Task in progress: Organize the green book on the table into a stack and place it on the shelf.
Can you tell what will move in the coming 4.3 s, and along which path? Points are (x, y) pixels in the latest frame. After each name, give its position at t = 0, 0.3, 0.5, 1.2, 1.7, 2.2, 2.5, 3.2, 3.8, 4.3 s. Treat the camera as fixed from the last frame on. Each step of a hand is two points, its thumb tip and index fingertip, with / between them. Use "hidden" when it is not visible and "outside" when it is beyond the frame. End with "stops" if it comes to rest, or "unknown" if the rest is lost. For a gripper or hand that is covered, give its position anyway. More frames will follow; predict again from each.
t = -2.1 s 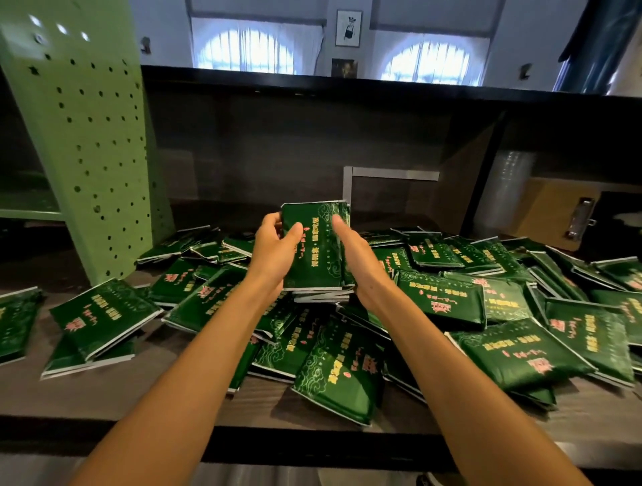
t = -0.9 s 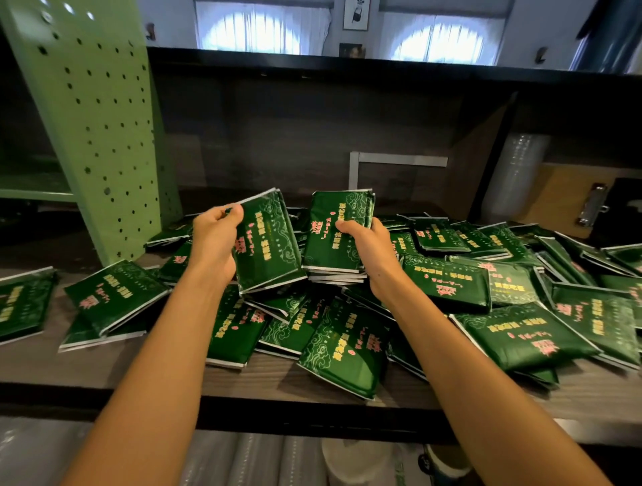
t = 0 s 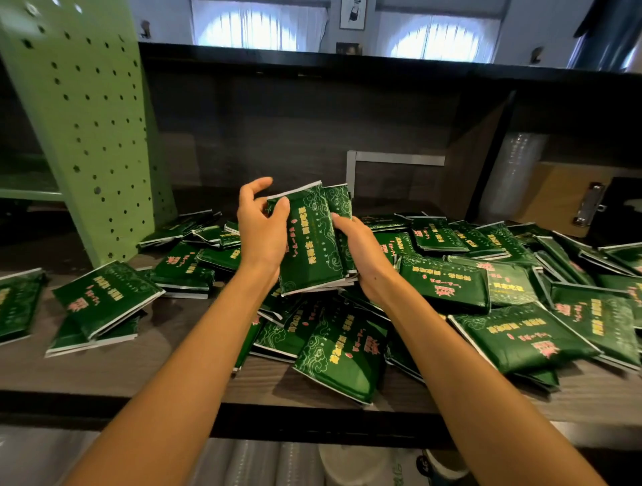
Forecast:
stack of green packets: (339, 235) (319, 252) (331, 238) (348, 233) (338, 243) (329, 236) (358, 228) (362, 222) stops
green packet with yellow lettering: (304, 238) (312, 240) (333, 227) (351, 226) hidden hidden hidden hidden hidden hidden
green packet with yellow lettering: (278, 306) (278, 306) (278, 306) (272, 246) (313, 221) (330, 232) (362, 220) (364, 216) stops
green packet with yellow lettering: (290, 326) (290, 326) (290, 326) (290, 326) (290, 326) (290, 326) (290, 326) (291, 279) (295, 275) (279, 255)
left hand: (282, 197)/(271, 177) (273, 192)/(267, 175) (255, 203)/(256, 188) (255, 219)/(260, 234) (305, 209)/(298, 191) (302, 208)/(315, 202) (294, 252)/(290, 265) (281, 236)/(280, 241) (288, 261)/(254, 240) (246, 226)/(249, 228)
right hand: (319, 200)/(324, 206) (295, 234)/(307, 223) (316, 220)/(327, 214) (338, 219)/(347, 217) (333, 216)/(343, 210) (311, 225)/(325, 217) (346, 216)/(361, 216) (350, 210)/(372, 209) (353, 212)/(393, 215) (353, 209)/(399, 214)

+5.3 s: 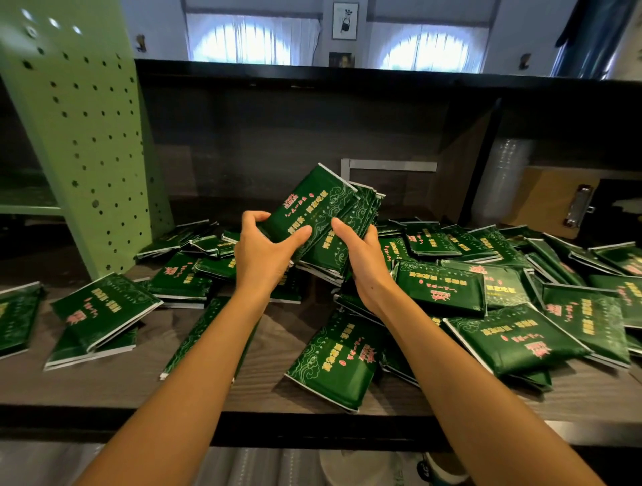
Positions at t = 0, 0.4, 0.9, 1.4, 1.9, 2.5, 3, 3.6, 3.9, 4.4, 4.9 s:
stack of green packets: (343, 235) (330, 232) (327, 233) (314, 242) (287, 249) (293, 269) (305, 255) (303, 256) (299, 223) (244, 113) (57, 127)
green packet with yellow lettering: (308, 210) (315, 219) (327, 225) (314, 233) (285, 253) (286, 285) (299, 273) (299, 271) (297, 226) (241, 89) (48, 102)
left hand: (309, 224)/(273, 211) (315, 227)/(297, 222) (265, 218)/(272, 245) (256, 317)/(227, 283) (270, 196)/(261, 209) (298, 246)/(281, 219) (315, 237)/(277, 205) (318, 244)/(286, 205) (308, 188)/(288, 186) (236, 84)/(234, 121) (36, 84)/(64, 124)
right hand: (331, 219)/(370, 222) (320, 213)/(353, 219) (322, 230)/(352, 221) (302, 232)/(322, 228) (285, 267)/(310, 204) (295, 300)/(307, 221) (304, 287)/(303, 233) (307, 286)/(305, 234) (301, 244)/(306, 207) (251, 103)/(244, 112) (50, 94)/(88, 137)

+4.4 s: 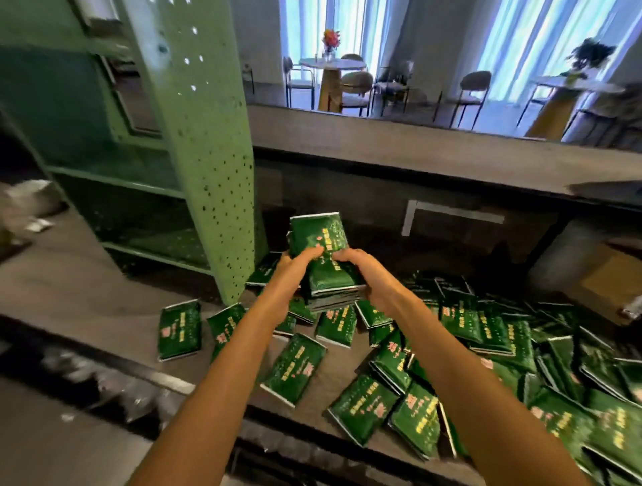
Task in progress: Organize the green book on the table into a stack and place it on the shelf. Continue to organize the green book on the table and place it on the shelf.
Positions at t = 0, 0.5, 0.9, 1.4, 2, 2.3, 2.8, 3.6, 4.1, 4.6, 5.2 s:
stack of green packets: (326, 260) (225, 273) (135, 253) (183, 239) (219, 244) (210, 238) (206, 236) (208, 234) (204, 233) (192, 245) (192, 245)
green packet with yellow lettering: (326, 253) (222, 262) (131, 242) (183, 227) hidden hidden hidden hidden hidden hidden hidden
left hand: (324, 245)/(319, 250) (217, 256)/(224, 261) (132, 236)/(138, 240) (172, 213)/(187, 225) (211, 216)/(219, 230) (184, 219)/(201, 228) (192, 221)/(209, 233) (195, 242)/(206, 239) (195, 246)/(203, 220) (185, 265)/(199, 253) (317, 348)/(319, 342)
right hand: (331, 256)/(326, 261) (224, 263)/(235, 266) (133, 246)/(144, 251) (196, 262)/(190, 283) (200, 262)/(221, 261) (201, 266)/(226, 255) (207, 264)/(229, 254) (204, 264)/(224, 249) (203, 265)/(224, 250) (258, 290)/(266, 275) (369, 381)/(363, 372)

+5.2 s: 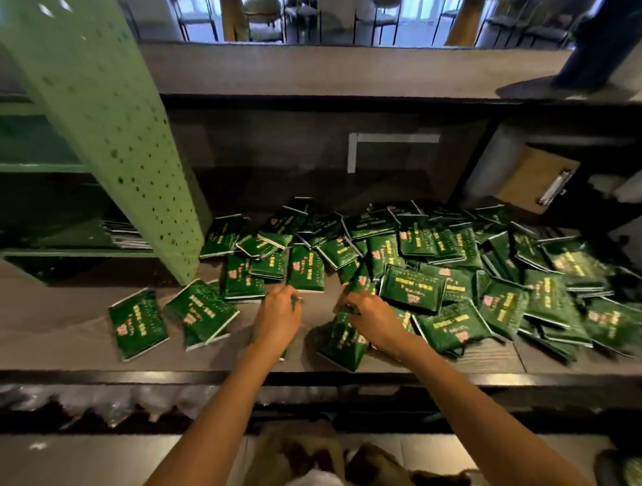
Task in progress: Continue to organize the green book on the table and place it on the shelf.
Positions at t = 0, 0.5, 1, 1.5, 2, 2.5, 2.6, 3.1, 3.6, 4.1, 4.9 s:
green packet with yellow lettering: (271, 336) (278, 324) (286, 304) (307, 264) (333, 268) (351, 261) (351, 263) (351, 267) (346, 266) (347, 260) hidden
green packet with yellow lettering: (306, 269) (306, 269) (306, 269) (306, 269) (306, 269) (306, 269) (306, 269) (314, 269) (310, 254) (327, 258) (366, 271)
left hand: (294, 300)/(295, 294) (287, 320)/(260, 296) (286, 280)/(283, 285) (295, 257)/(272, 242) (315, 262)/(310, 260) (309, 273)/(290, 269) (312, 275)/(289, 258) (317, 271)/(301, 279) (303, 259)/(299, 246) (320, 263)/(312, 266) (355, 334)/(335, 301)
right hand: (349, 315)/(342, 309) (318, 304)/(307, 291) (314, 280)/(306, 277) (332, 253)/(331, 256) (344, 255)/(346, 254) (350, 254)/(357, 244) (352, 256)/(356, 246) (354, 260)/(354, 254) (351, 258)/(347, 254) (331, 258)/(341, 238) (364, 272)/(370, 258)

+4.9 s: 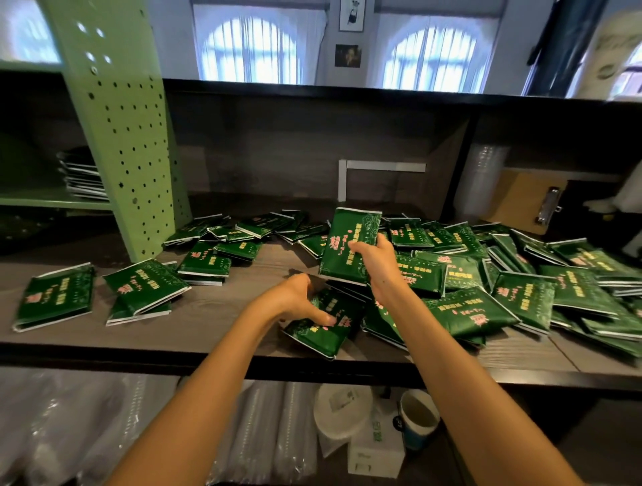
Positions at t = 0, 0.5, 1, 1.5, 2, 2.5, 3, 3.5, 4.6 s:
green packet with yellow lettering: (350, 246) (321, 236) (334, 233) (325, 237) hidden hidden hidden hidden hidden
green packet with yellow lettering: (325, 321) (266, 267) (263, 228) (287, 218) (317, 230) (369, 230) (352, 229) hidden hidden
green packet with yellow lettering: hidden hidden hidden hidden (339, 286) (351, 283) (283, 251) (316, 230) (418, 233)
green packet with yellow lettering: (417, 275) (417, 275) (417, 275) (417, 275) (417, 275) (417, 275) (417, 275) (417, 275) (381, 279)
left hand: (335, 320)/(313, 290) (263, 257)/(251, 236) (252, 226)/(239, 225) (278, 227)/(268, 220) (296, 232)/(291, 221) (350, 274)/(335, 265) (263, 240)/(267, 233) (290, 233)/(296, 225) (368, 255)/(358, 266)
right hand: (348, 244)/(355, 232) (322, 235)/(323, 228) (336, 229)/(360, 222) (318, 235)/(337, 226) (311, 232)/(324, 225) (365, 225)/(385, 228) (351, 228)/(359, 226) (330, 233)/(344, 235) (417, 222)/(440, 232)

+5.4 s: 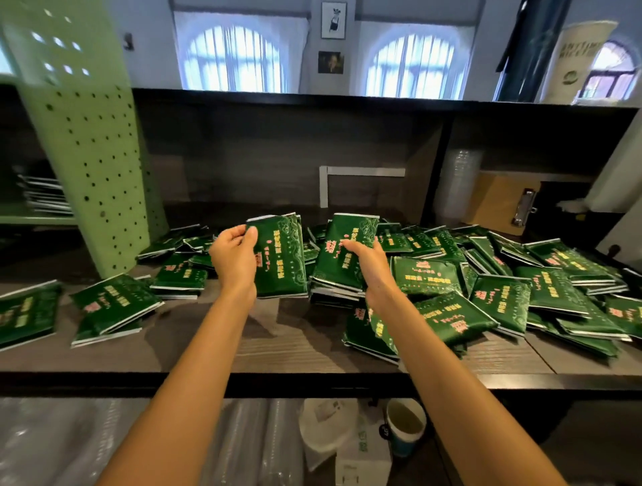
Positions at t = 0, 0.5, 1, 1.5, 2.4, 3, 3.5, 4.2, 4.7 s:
green packet with yellow lettering: (277, 256) (266, 277) (353, 253) (396, 268) (310, 256) hidden hidden hidden hidden
green packet with yellow lettering: (369, 332) (369, 332) (369, 332) (366, 326) (257, 235) (316, 246) (381, 241) (372, 242) (320, 250)
green packet with yellow lettering: hidden hidden hidden hidden (366, 313) (366, 313) (366, 312) (290, 287) (277, 263)
left hand: (251, 228)/(249, 225) (250, 244)/(246, 241) (276, 262)/(287, 251) (363, 313)/(350, 301) (238, 234)/(242, 235) (286, 233)/(291, 246) (365, 310)/(351, 287) (284, 269)/(290, 244) (287, 238)/(289, 223)
right hand: (344, 240)/(370, 237) (273, 233)/(291, 252) (342, 242)/(370, 245) (388, 258)/(384, 263) (310, 244)/(339, 245) (308, 240)/(321, 246) (378, 236)/(370, 241) (371, 234)/(379, 238) (305, 236)/(327, 231)

